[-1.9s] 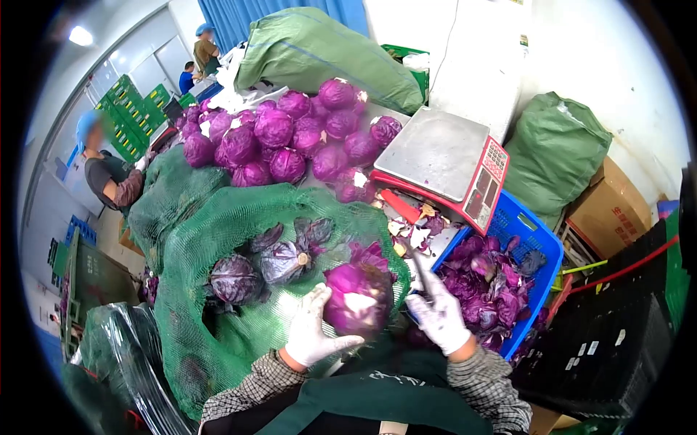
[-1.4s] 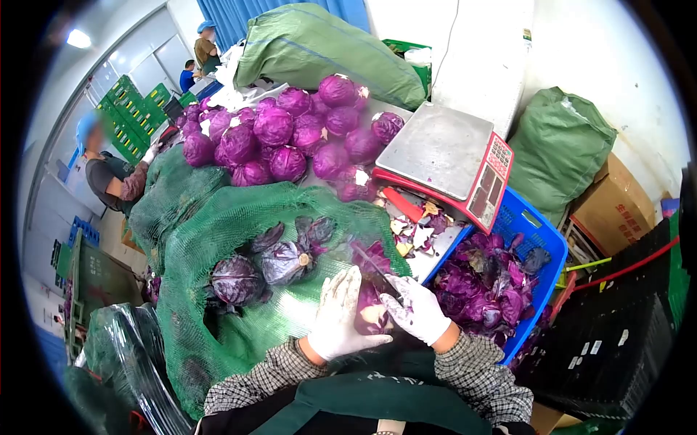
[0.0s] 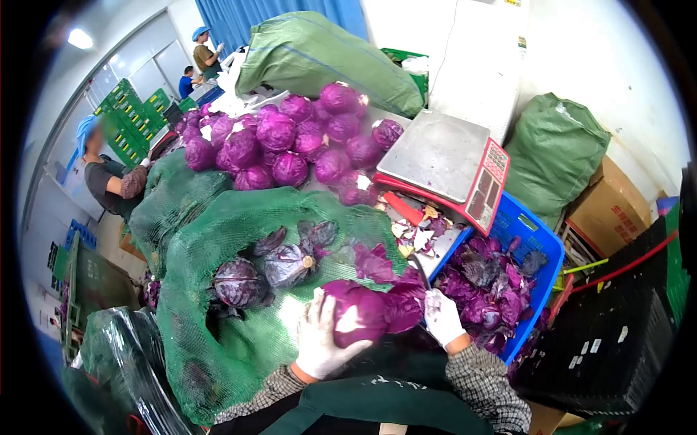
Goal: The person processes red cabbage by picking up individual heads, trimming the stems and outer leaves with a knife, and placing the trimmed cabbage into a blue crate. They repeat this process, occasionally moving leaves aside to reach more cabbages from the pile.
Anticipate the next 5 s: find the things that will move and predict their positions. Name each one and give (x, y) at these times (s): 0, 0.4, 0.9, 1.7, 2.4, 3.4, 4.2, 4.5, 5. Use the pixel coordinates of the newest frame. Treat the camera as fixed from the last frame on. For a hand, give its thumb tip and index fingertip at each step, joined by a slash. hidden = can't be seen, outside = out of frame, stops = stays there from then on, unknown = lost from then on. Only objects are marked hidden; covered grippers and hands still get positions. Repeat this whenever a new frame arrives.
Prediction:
red cabbage head: (353, 313) (319, 304) (374, 289) (382, 280) (349, 313) (354, 319) (340, 287) (342, 289) (336, 323)
curved trimming knife: (420, 273) (444, 265) hidden hidden hidden (383, 287) hidden hidden (453, 218)
left hand: (365, 343)/(330, 294) (296, 321)/(290, 291) (385, 307)/(359, 260) (394, 296)/(372, 255) (358, 347)/(327, 283) (352, 354)/(353, 285) (341, 307)/(321, 264) (344, 310)/(323, 267) (336, 358)/(316, 300)
right hand: (425, 298)/(423, 296) (450, 289)/(446, 293) (460, 289)/(459, 276) (399, 274)/(397, 273) (449, 284)/(447, 284) (388, 311)/(383, 305) (391, 296)/(400, 277) (369, 300)/(371, 279) (446, 251)/(451, 239)

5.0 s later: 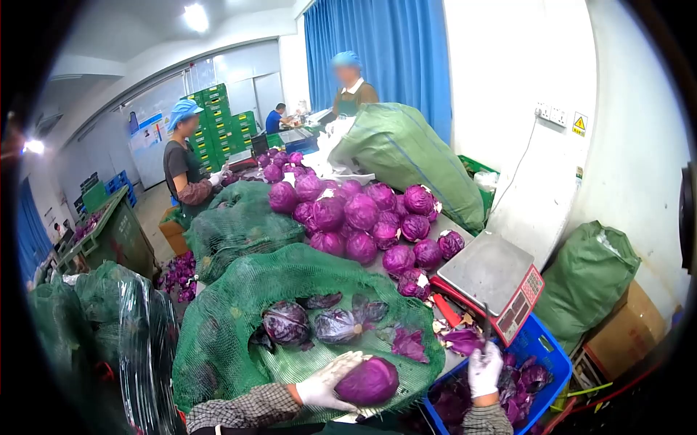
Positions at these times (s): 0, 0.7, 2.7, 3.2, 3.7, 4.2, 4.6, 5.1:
red cabbage head: (367, 382) (347, 352) hidden (296, 207) stops
curved trimming knife: (487, 325) (403, 334) hidden hidden (394, 353) (386, 378) (381, 390) (412, 363)
left hand: (357, 408)/(363, 358) (309, 348)/(340, 337) unknown
right hand: (474, 349)/(480, 340) (391, 364)/(384, 359) unknown

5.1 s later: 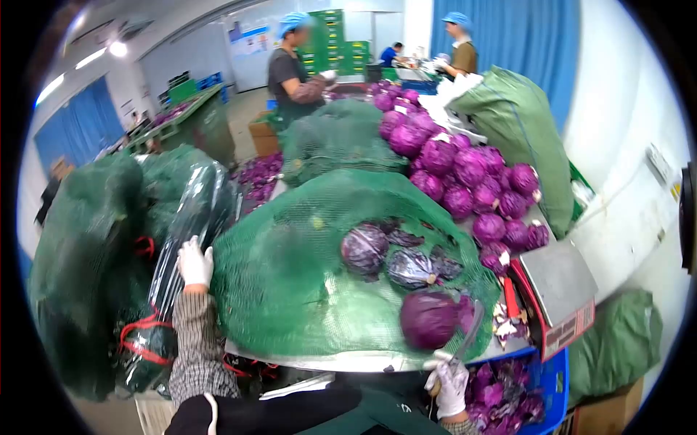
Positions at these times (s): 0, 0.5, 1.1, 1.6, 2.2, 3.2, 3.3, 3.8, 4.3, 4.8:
red cabbage head: (429, 320) (510, 298) (457, 336) (443, 347) (468, 347) (453, 347) (451, 349) (439, 351) (430, 325) (446, 331)
curved trimming knife: (469, 335) (517, 349) (505, 325) (471, 358) (467, 365) (475, 354) (472, 346) (487, 323) (501, 343) (487, 340)
left hand: (204, 243)/(197, 238) (506, 303)/(515, 265) (434, 347)/(450, 308) (421, 370)/(455, 319) (455, 371)/(477, 314) (430, 373)/(463, 319) (429, 374)/(463, 321) (412, 376)/(442, 327) (405, 352)/(435, 300) (428, 358)/(452, 308)
right hand: (440, 362)/(437, 353) (485, 371)/(483, 362) (475, 352)/(487, 337) (441, 374)/(451, 363) (457, 391)/(468, 385) (470, 367)/(479, 354) (462, 364)/(479, 347) (479, 341)/(482, 336) (486, 363)/(483, 357) (485, 368)/(503, 349)

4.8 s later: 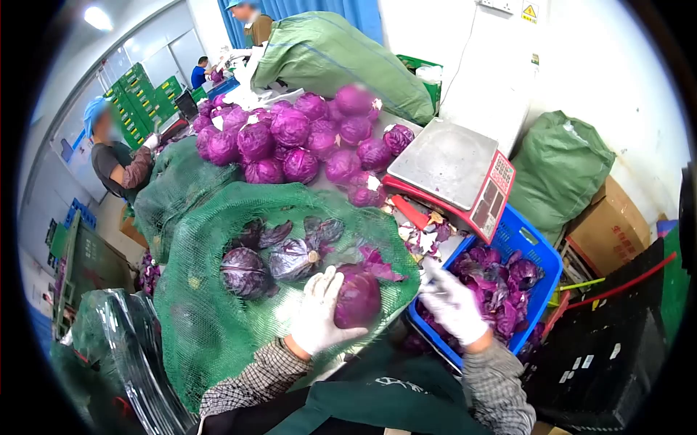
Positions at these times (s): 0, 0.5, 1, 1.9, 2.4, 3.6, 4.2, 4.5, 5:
red cabbage head: (354, 298) (348, 294) (370, 302) (338, 292) (332, 296) (404, 289) (409, 294) (349, 303) (358, 292)
curved trimming knife: (406, 274) (382, 286) (423, 274) (480, 255) (363, 283) (411, 280) (444, 253) (506, 273) (389, 275)
purple cabbage leaf: hidden hidden hidden hidden hidden hidden (436, 277) (474, 288) hidden
left hand: (362, 330)/(340, 275) (356, 329)/(328, 270) (358, 338)/(379, 290) (343, 311)/(312, 266) (337, 313)/(306, 275) (418, 313)/(396, 257) (415, 320)/(403, 268) (346, 334)/(315, 284) (340, 331)/(334, 266)
right hand: (424, 300)/(429, 270) (383, 313)/(383, 302) (430, 284)/(432, 265) (465, 288)/(470, 280) (361, 309)/(366, 292) (421, 307)/(429, 284) (446, 282)/(445, 277) (493, 294)/(491, 291) (383, 300)/(389, 288)

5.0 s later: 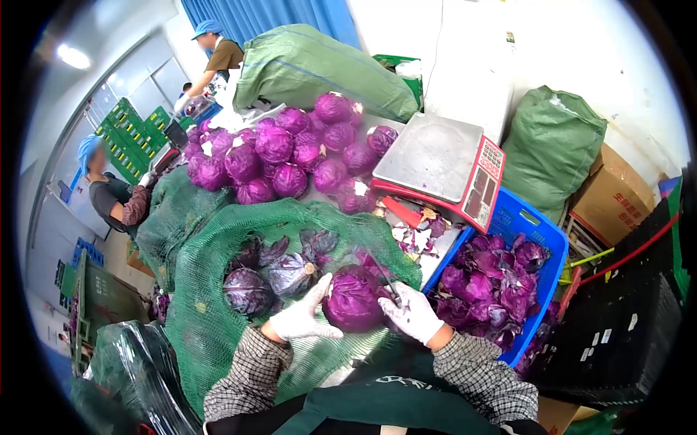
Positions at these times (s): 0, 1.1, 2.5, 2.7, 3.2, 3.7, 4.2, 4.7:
red cabbage head: (355, 299) (368, 310) (369, 306) (369, 308) (325, 323) (319, 322) (302, 327) (348, 313)
curved trimming knife: (384, 278) (380, 284) (368, 288) (417, 280) (511, 257) (336, 294) (479, 241) (373, 284)
left hand: (340, 339)/(329, 276) (368, 316)/(339, 284) (381, 330)/(349, 282) (385, 332)/(354, 288) (330, 359)/(304, 308) (336, 351)/(285, 300) (262, 322)/(288, 301) (316, 314)/(350, 322)
right hand: (381, 303)/(386, 291) (385, 322)/(396, 292) (387, 312)/(393, 289) (393, 294)/(394, 285) (503, 280)/(500, 277) (340, 336)/(342, 309) (457, 271)/(464, 254) (368, 323)/(377, 294)

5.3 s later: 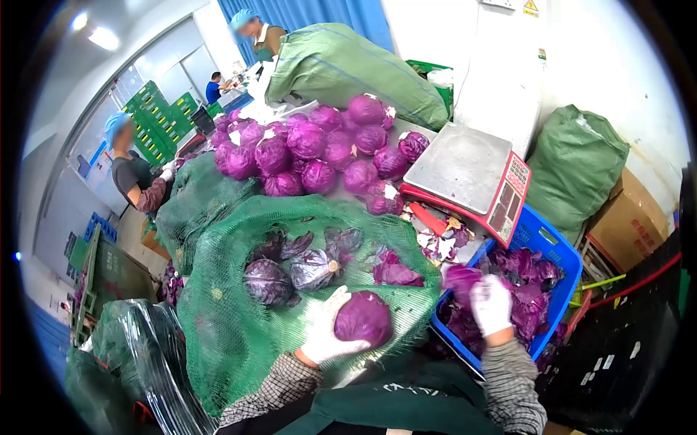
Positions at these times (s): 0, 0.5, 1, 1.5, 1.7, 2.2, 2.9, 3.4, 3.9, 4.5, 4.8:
red cabbage head: (363, 320) (371, 331) (374, 333) (329, 321) (340, 322) (373, 291) (390, 312) (395, 299) (350, 331) (386, 328) (390, 327)
curved trimming knife: (397, 302) (398, 314) (397, 301) (397, 287) (398, 289) (405, 294) (387, 295) (383, 275) (395, 292) (411, 316) (389, 306)
left hand: (368, 346)/(350, 295) (373, 364)/(369, 311) (372, 367)/(375, 316) (322, 335)/(315, 302) (303, 306)/(343, 302) (383, 323)/(346, 264) (401, 339)/(372, 283) (406, 323)/(374, 276) (360, 351)/(330, 308) (388, 361)/(374, 298) (391, 359)/(382, 296)
right hand: (476, 284)/(479, 286) (396, 323)/(394, 309) (407, 306)/(408, 299) (392, 323)/(392, 304) (388, 331)/(388, 307) (402, 325)/(404, 303) (404, 314)/(403, 296) (403, 292)/(406, 291) (427, 309)/(421, 302) (401, 327)/(407, 298) (409, 324)/(405, 310)

